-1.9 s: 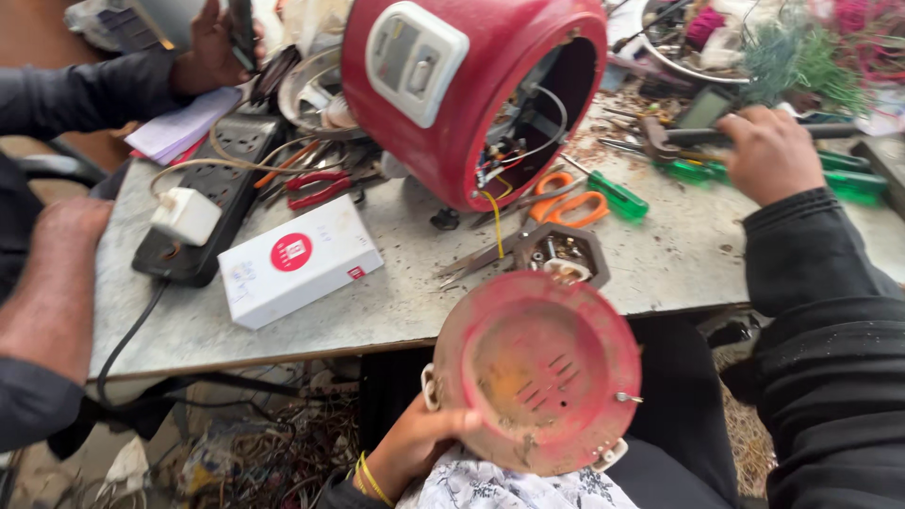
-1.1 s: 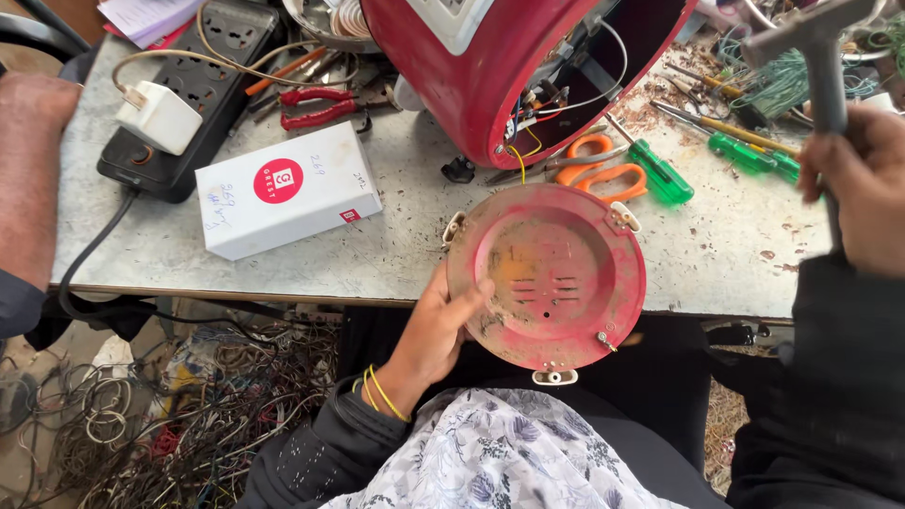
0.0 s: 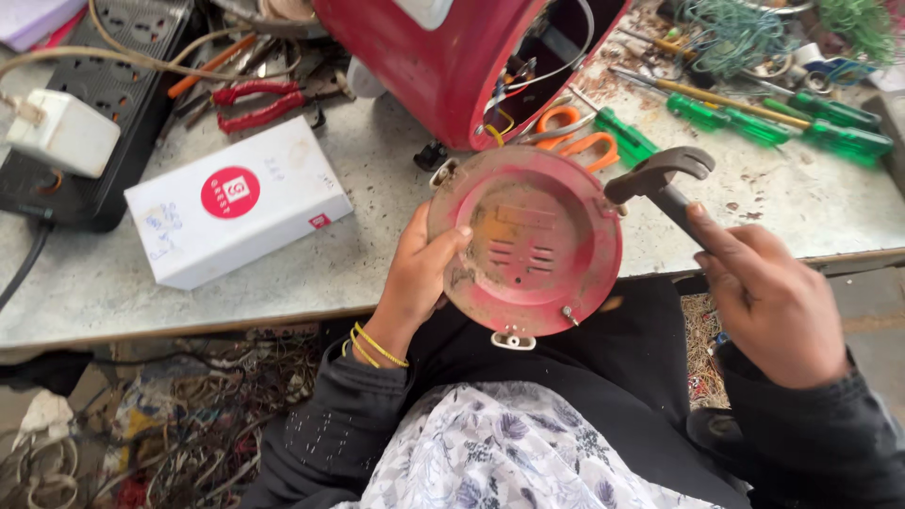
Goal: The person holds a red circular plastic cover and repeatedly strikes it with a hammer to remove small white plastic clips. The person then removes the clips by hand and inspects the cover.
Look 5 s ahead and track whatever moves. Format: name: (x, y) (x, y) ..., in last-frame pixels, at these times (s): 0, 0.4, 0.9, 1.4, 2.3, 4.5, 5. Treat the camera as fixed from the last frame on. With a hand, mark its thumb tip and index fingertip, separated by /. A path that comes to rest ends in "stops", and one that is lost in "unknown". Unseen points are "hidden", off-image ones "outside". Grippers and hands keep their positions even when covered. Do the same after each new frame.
red circular cover: (525, 240) (527, 238) (524, 240) (527, 237) (529, 231) (587, 268) (570, 260)
claw hammer: (696, 222) (689, 225) (711, 238) (778, 253) (752, 250) hidden (716, 254)
left hand: (462, 229)/(468, 201) (465, 227)/(470, 195) (459, 231)/(462, 202) (460, 229)/(466, 203) (462, 242)/(459, 199) (538, 337)/(536, 280) (494, 281)/(544, 283)
right hand: (718, 266)/(705, 211) (707, 267)/(695, 222) (729, 271)/(709, 223) (753, 269)/(755, 218) (736, 276)/(764, 227) unknown

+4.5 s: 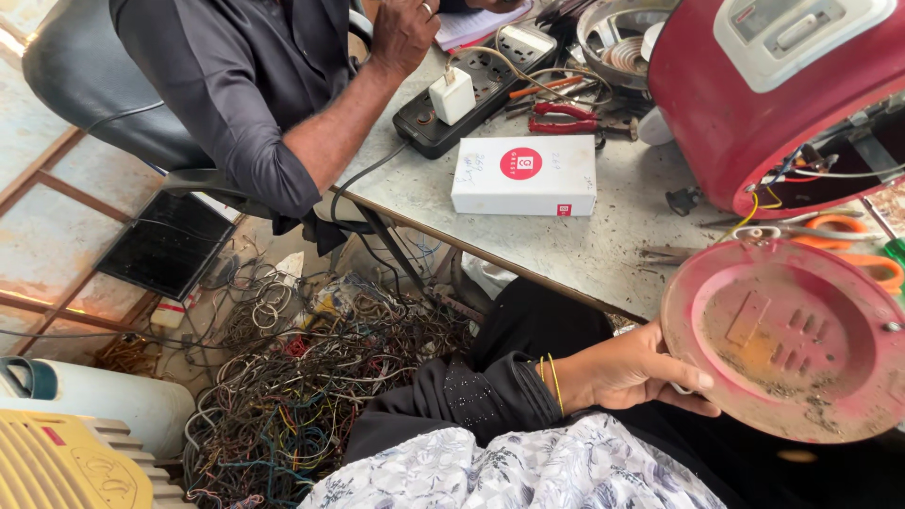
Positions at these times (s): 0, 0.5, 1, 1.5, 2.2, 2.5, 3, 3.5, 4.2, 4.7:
red circular cover: (786, 339) (767, 328) (778, 362) (721, 290) (719, 293) (720, 298) (700, 291) (679, 275) (710, 287) (719, 293)
claw hammer: hidden outside outside outside (896, 350) (901, 346) outside (889, 343) (893, 359) (888, 355)
left hand: (701, 377)/(719, 331) (677, 311)/(725, 341) (709, 372)/(735, 374) (664, 304)/(685, 285) (671, 307)/(680, 268) (662, 263)/(676, 244) (656, 267)/(667, 232) (641, 254)/(661, 240) (656, 258)/(682, 232) (658, 262)/(687, 241)

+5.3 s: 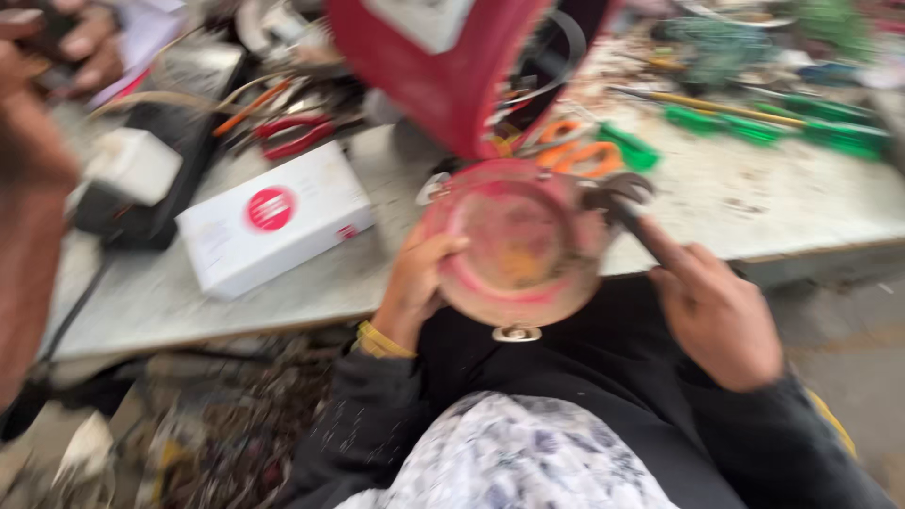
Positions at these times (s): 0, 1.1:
red circular cover: (513, 243) (495, 245)
claw hammer: (655, 239) (633, 236)
right hand: (650, 269)/(639, 212) (632, 273)/(636, 212)

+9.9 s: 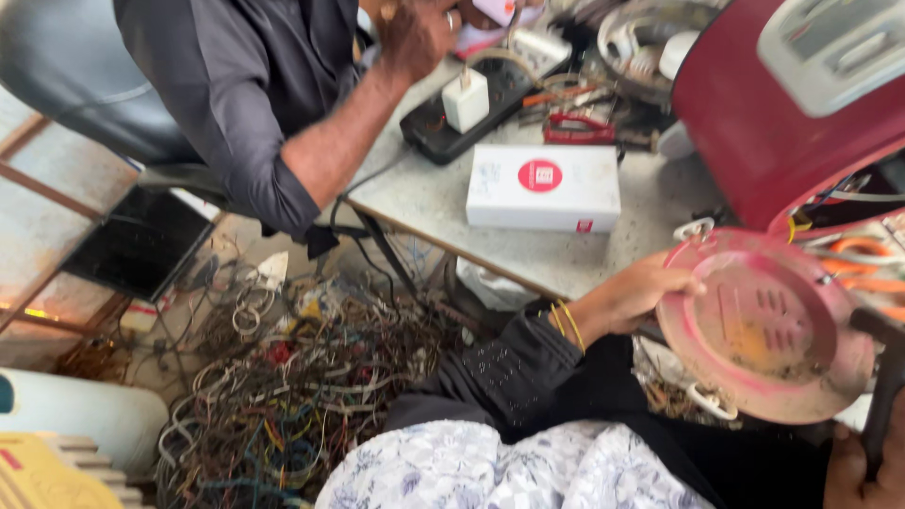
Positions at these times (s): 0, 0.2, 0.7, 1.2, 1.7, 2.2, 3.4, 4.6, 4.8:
red circular cover: (764, 325) (756, 328) (759, 330) (764, 331) (766, 331) (765, 330) (760, 336) (740, 334) (712, 319)
claw hammer: (887, 389) (880, 409) (873, 405) (877, 410) (879, 407) (878, 405) (881, 393) (871, 408) (861, 395)
left hand: (699, 286)/(720, 267) (699, 289)/(717, 271) (699, 287)/(717, 266) (703, 282)/(719, 278) (708, 282)/(722, 280) (706, 281)/(720, 278) (701, 287)/(715, 283) (681, 318)/(707, 288) (647, 300)/(681, 278)
right hand: (851, 438)/(895, 406) (837, 446)/(894, 410) (835, 440)/(868, 420) (843, 448)/(861, 433) (844, 443)/(871, 432) (842, 437)/(870, 425) (840, 439)/(901, 401) (834, 437)/(881, 386) (839, 435)/(880, 384)

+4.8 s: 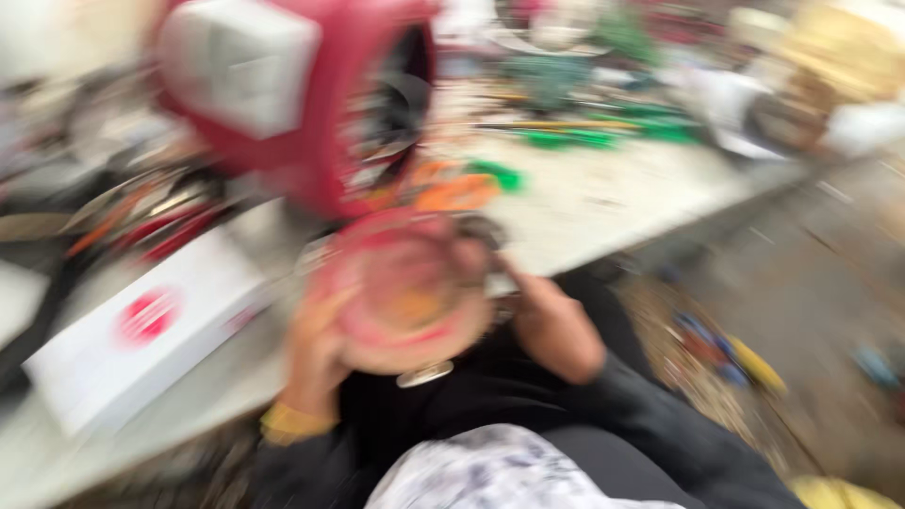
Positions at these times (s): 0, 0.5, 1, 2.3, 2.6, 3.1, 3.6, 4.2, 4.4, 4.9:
red circular cover: (404, 290) (390, 289) (391, 290) (391, 288) (390, 287) (391, 287) (390, 287) (391, 286) (391, 284) (425, 281)
left hand: (351, 317)/(359, 280) (340, 288)/(349, 257) (341, 288)/(352, 257) (341, 286)/(351, 255) (340, 286)/(350, 255) (346, 288)/(352, 256) (342, 288)/(352, 256) (343, 287)/(351, 255) (349, 299)/(356, 259) (359, 292)/(372, 265)

